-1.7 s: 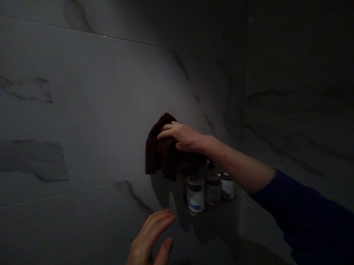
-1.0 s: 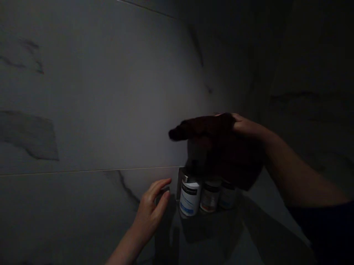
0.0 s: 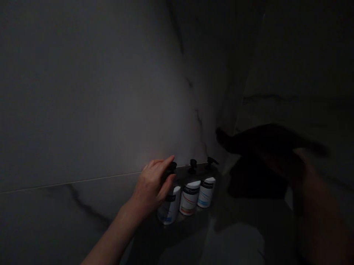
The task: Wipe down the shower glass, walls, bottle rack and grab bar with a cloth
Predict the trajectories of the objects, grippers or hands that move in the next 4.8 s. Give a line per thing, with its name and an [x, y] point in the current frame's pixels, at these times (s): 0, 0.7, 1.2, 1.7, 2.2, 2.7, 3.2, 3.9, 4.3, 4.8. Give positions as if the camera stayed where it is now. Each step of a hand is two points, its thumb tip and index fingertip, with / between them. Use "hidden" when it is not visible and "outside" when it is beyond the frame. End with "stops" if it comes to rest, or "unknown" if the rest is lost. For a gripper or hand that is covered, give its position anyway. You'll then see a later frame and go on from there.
dark brown cloth: [265, 155] [208, 161] [228, 177] [221, 185] [213, 193] [216, 193] [211, 192] [226, 187] [247, 211] [211, 200]
right hand: [250, 144]/[248, 134] [201, 168]/[200, 171] [237, 169]/[221, 156] unknown

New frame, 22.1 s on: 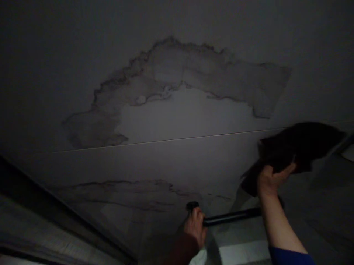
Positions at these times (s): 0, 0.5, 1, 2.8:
dark brown cloth: [290, 151] [163, 165] [302, 96] [246, 203]
right hand: [263, 163]/[287, 157] [167, 173]/[154, 168] [289, 116]/[313, 92] [262, 211]/[247, 197]

